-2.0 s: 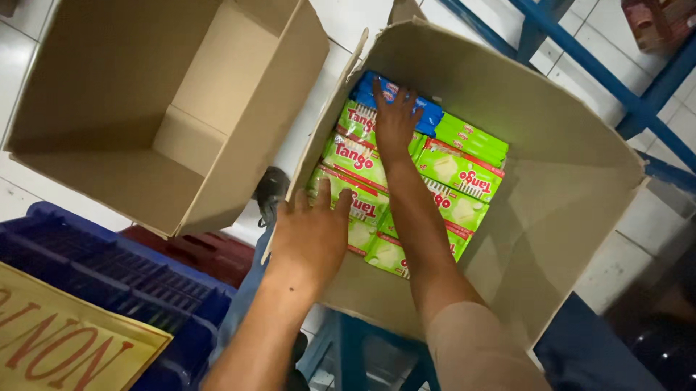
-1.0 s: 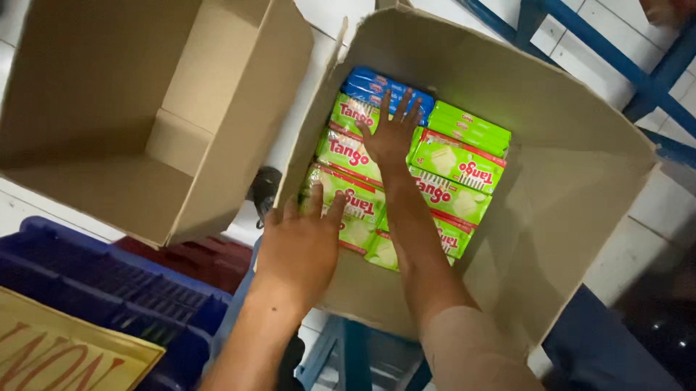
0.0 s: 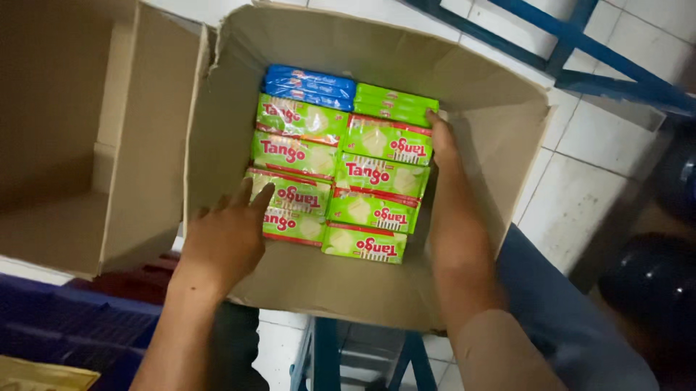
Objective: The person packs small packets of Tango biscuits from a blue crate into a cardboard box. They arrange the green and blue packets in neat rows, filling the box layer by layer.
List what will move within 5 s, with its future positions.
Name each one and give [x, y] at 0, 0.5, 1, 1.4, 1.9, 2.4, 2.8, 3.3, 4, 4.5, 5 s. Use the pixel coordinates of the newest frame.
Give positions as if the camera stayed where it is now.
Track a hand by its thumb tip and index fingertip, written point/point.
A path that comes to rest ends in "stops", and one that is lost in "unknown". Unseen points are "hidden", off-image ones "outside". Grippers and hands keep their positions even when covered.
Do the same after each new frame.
blue Tango wafer packet: hidden hidden hidden hidden outside outside outside hidden [375, 211] [271, 125] [276, 150]
left hand: [250, 232]/[270, 190] [253, 231]/[273, 186] [245, 213]/[265, 169] [250, 224]/[237, 211] outside outside outside outside outside [185, 194]/[182, 145] [183, 193]/[176, 152]
right hand: [420, 111]/[416, 117] [414, 123]/[421, 134] [432, 162]/[419, 156] [385, 204]/[414, 202] outside/[170, 384] outside outside unknown

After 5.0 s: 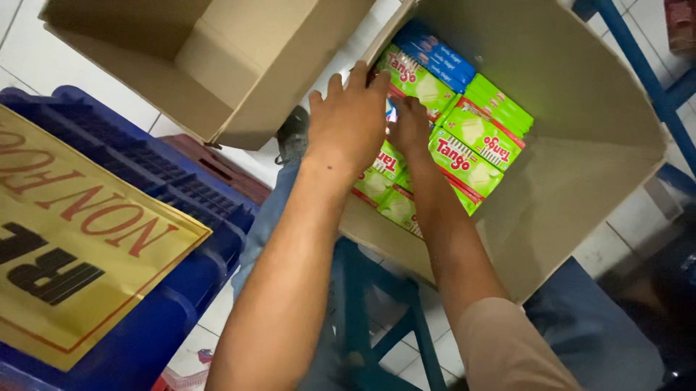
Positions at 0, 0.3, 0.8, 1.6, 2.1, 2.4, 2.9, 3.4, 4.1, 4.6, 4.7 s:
blue Tango wafer packet: [54, 238] [54, 238] [54, 238] [54, 238] outside outside [242, 315] outside [540, 217] [415, 52] [406, 54]
left hand: [372, 114]/[382, 73] [369, 110]/[385, 77] [382, 77]/[378, 50] outside outside outside outside outside/[370, 328] [482, 119]/[477, 85] [351, 31]/[339, 4] [359, 31]/[347, 2]
right hand: [394, 123]/[391, 99] [390, 125]/[403, 98] [390, 176]/[382, 152] outside [101, 163]/[120, 161] outside [440, 226]/[360, 154] [458, 244]/[426, 237] [437, 170]/[536, 95] [405, 96]/[420, 49] [399, 94]/[411, 54]

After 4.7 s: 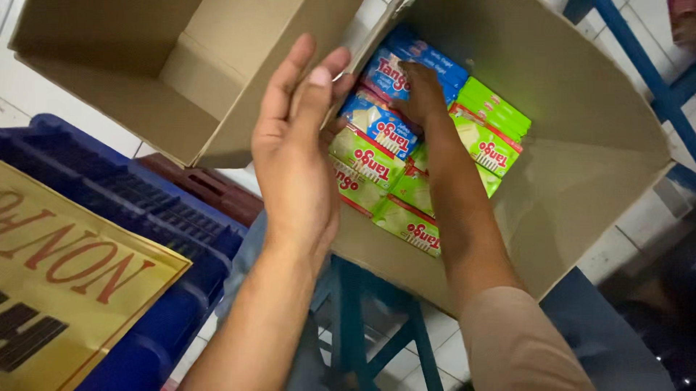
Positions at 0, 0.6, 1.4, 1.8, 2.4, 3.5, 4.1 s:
blue Tango wafer packet: [389, 74] [402, 83] [415, 89] stops
left hand: [320, 77]/[309, 40] [339, 86]/[327, 48] [347, 94]/[342, 60] [354, 89]/[351, 58] [355, 91]/[352, 59] [368, 84]/[366, 55] [374, 85]/[372, 55]
right hand: [390, 105]/[401, 63] [366, 122]/[363, 86] [338, 168]/[329, 140] [339, 172]/[331, 144] [341, 144]/[345, 123] [366, 161]/[399, 143] [334, 192]/[362, 184]

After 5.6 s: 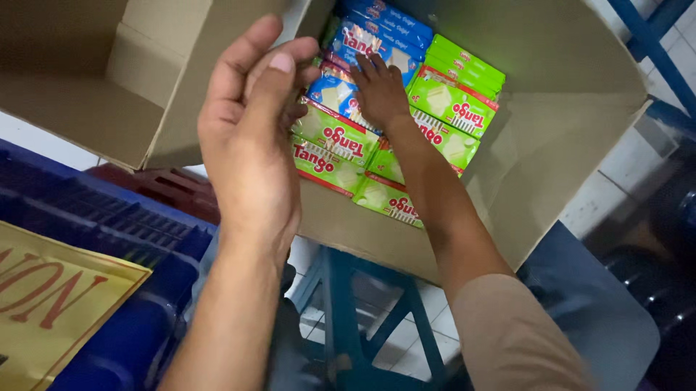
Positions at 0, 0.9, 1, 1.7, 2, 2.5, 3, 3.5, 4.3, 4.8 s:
left hand: [283, 61]/[274, 26] [284, 64]/[279, 27] [285, 63]/[281, 26] [286, 60]/[281, 23] [280, 64]/[275, 27] [285, 65]/[279, 27] [285, 63]/[280, 25] [279, 61]/[273, 29] outside outside
right hand: [355, 93]/[352, 64] [336, 93]/[331, 52] [335, 95]/[331, 51] [337, 96]/[329, 53] [335, 105]/[351, 66] [321, 150]/[317, 113] [341, 97]/[360, 58] [349, 126]/[351, 94] outside outside

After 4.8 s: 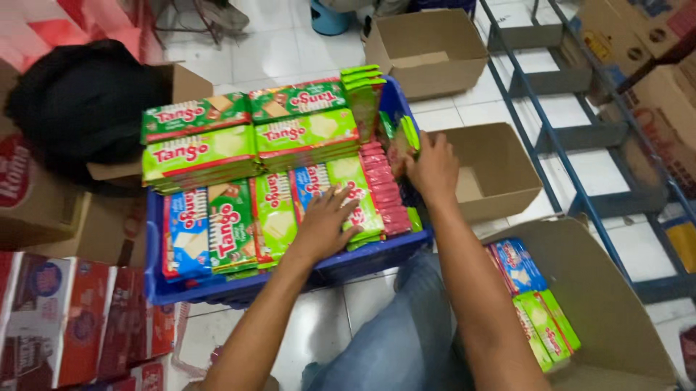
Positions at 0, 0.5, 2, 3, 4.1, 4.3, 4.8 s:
lime green Tango wafer packets: [406, 140] [422, 149] [512, 326] [482, 296] hidden hidden hidden
left hand: [360, 229]/[359, 203] [363, 226]/[361, 201] [513, 256]/[502, 236] [516, 257]/[508, 238] [495, 251]/[497, 238] [391, 205]/[397, 184] [368, 196]/[369, 182]
right hand: [408, 160]/[423, 134] [437, 149]/[445, 134] [512, 324]/[523, 322] [462, 297]/[464, 279] [478, 240]/[484, 228] [446, 182]/[450, 170] [381, 164]/[386, 152]

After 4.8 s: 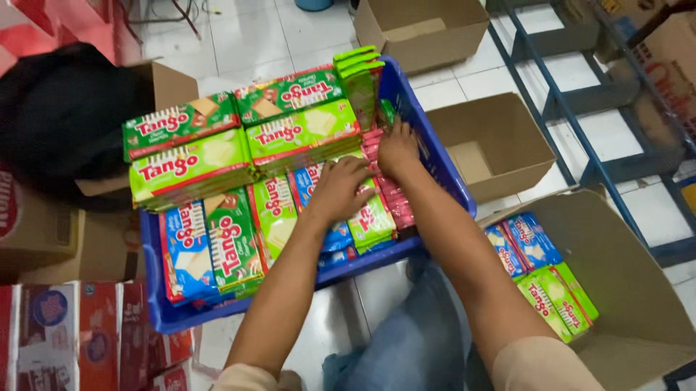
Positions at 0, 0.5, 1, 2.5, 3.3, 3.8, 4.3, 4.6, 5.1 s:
dark green Tango wafer packet: [387, 114] [385, 114] [385, 114] [597, 273] [512, 269] [509, 236] [491, 264] [489, 263] [494, 248]
left hand: [377, 192]/[376, 177] [377, 192]/[376, 178] [373, 192]/[373, 179] [396, 201]/[405, 187] [515, 224]/[518, 210] [512, 222]/[512, 219] [510, 221]/[522, 213] [510, 225]/[519, 216] [510, 226]/[520, 215]
right hand: [386, 153]/[390, 138] [391, 148]/[388, 132] [391, 139]/[394, 134] [666, 293]/[641, 271] [502, 257]/[516, 251] [509, 227]/[502, 229] [485, 272]/[491, 260] [485, 277]/[492, 257] [479, 267]/[485, 252]

